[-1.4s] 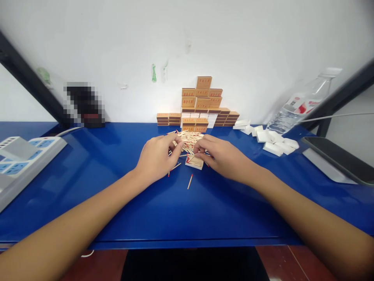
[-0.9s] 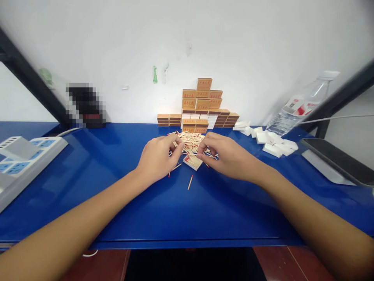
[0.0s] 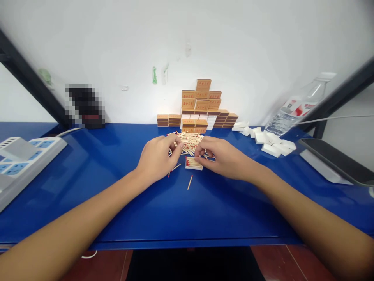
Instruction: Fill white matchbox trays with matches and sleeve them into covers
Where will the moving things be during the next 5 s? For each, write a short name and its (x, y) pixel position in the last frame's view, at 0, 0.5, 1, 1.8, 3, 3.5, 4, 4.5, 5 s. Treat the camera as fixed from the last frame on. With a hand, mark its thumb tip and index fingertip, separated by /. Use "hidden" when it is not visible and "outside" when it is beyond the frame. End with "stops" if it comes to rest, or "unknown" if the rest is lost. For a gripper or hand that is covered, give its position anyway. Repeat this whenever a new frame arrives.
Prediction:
left hand: (182, 144)/(181, 147) (183, 144)/(181, 148) (182, 144)/(181, 147) (183, 144)/(181, 148) (183, 144)/(180, 148) (186, 149)/(185, 154) (189, 152)/(187, 157) (185, 146)/(184, 149) (184, 144)/(183, 148)
right hand: (198, 157)/(199, 160) (191, 160)/(195, 163) (196, 157)/(197, 160) (193, 159)/(194, 161) (195, 158)/(197, 161) (197, 160)/(198, 162) (196, 160)/(199, 165) (196, 162)/(195, 159) (196, 166)/(199, 166)

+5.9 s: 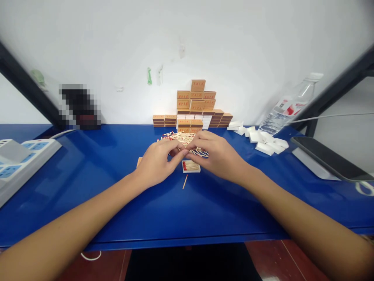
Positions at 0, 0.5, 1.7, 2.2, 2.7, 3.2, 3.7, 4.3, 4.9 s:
white matchbox tray with matches: (191, 166) (191, 166) (186, 152) (186, 151) (185, 150) (187, 152) (188, 152) (188, 153) (183, 145)
left hand: (186, 150)/(186, 155) (196, 175)/(189, 158) (190, 157)/(182, 155) (191, 157)/(184, 154) (189, 155)/(182, 149) (189, 157)/(183, 150) (188, 157)/(184, 151) (188, 158)/(184, 149) (181, 151)/(177, 144)
right hand: (187, 153)/(189, 154) (191, 147)/(194, 149) (185, 146)/(189, 148) (185, 147)/(188, 150) (189, 146)/(192, 149) (194, 150)/(195, 153) (196, 152)/(197, 155) (196, 151)/(197, 155) (185, 185)/(184, 186)

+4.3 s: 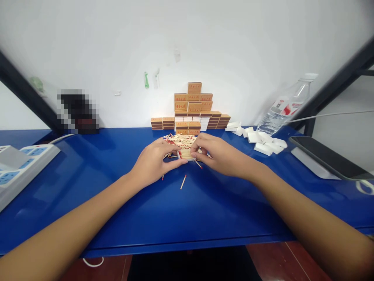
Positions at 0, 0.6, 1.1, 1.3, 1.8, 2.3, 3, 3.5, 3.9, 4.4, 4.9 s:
white matchbox tray with matches: (186, 155) (181, 148) (187, 156) (188, 154) (186, 152) (181, 145) (187, 157) (185, 150) (187, 153) (186, 158) (186, 161)
red-tipped wooden match: (183, 182) (183, 185) (189, 147) hidden hidden hidden hidden hidden hidden hidden hidden
left hand: (186, 161)/(182, 152) (179, 153)/(175, 147) (186, 161)/(185, 153) (187, 161)/(184, 151) (187, 158)/(182, 150) (178, 149)/(174, 144) (186, 162)/(183, 156) (185, 156)/(181, 149) (184, 158)/(180, 152) (186, 163)/(181, 160) (186, 166)/(181, 162)
right hand: (194, 153)/(195, 157) (183, 188)/(183, 189) (191, 144)/(186, 146) (187, 145)/(189, 147) (186, 149)/(189, 152) (195, 163)/(202, 165) (194, 148)/(188, 142) (189, 149)/(191, 151) (202, 160)/(206, 159) (205, 164)/(209, 165) (206, 162)/(210, 163)

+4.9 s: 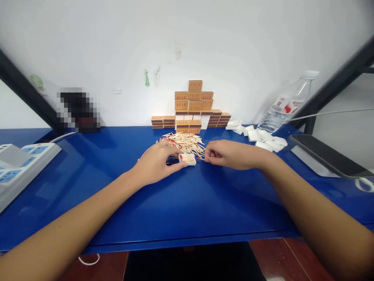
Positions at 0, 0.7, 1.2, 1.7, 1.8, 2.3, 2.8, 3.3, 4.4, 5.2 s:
white matchbox tray with matches: (187, 159) (190, 162) (192, 165) (191, 167) (191, 168) (192, 169) (191, 170) (191, 171) (193, 172) (191, 169)
left hand: (187, 164)/(181, 160) (191, 167)/(185, 162) (192, 174)/(187, 166) (190, 172)/(187, 166) (190, 171)/(187, 166) (185, 170)/(187, 166) (191, 177)/(186, 169) (190, 178)/(185, 169) (191, 180)/(185, 172) (189, 177)/(184, 169)
right hand: (207, 160)/(211, 161) (193, 162)/(194, 163) (198, 159)/(199, 162) (206, 157)/(208, 159) (207, 158)/(208, 159) (199, 168)/(201, 170) (193, 172)/(199, 173) (194, 166)/(202, 168) (191, 156)/(194, 159) (193, 168)/(196, 170)

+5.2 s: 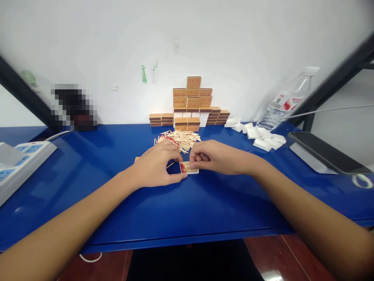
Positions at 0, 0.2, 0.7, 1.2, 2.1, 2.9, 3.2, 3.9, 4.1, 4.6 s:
right hand: (191, 167)/(194, 169) (193, 170)/(195, 172) (193, 169)/(195, 173) (192, 169)/(194, 172) (193, 170)/(200, 172) (190, 168)/(197, 169) (204, 144)/(209, 147) (214, 154)/(215, 155) (211, 153)/(215, 154) (207, 154)/(214, 157)

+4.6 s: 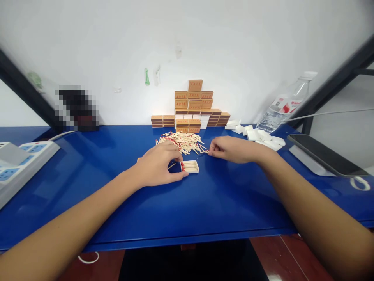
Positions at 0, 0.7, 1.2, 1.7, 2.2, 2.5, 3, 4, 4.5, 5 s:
left hand: (188, 174)/(182, 168) (191, 174)/(182, 165) (184, 159)/(182, 163) (179, 148)/(178, 153) (180, 150)/(178, 154) (180, 150)/(178, 154) (180, 150)/(178, 154) (184, 149)/(183, 154) (187, 176)/(185, 165) (183, 169)/(183, 163)
right hand: (208, 155)/(215, 158) (194, 163)/(199, 165) (194, 160)/(199, 163) (191, 166)/(195, 168) (190, 165)/(195, 168) (189, 164)/(194, 166) (193, 163)/(196, 166) (183, 147)/(184, 148) (195, 169)/(195, 171) (193, 156)/(194, 159)

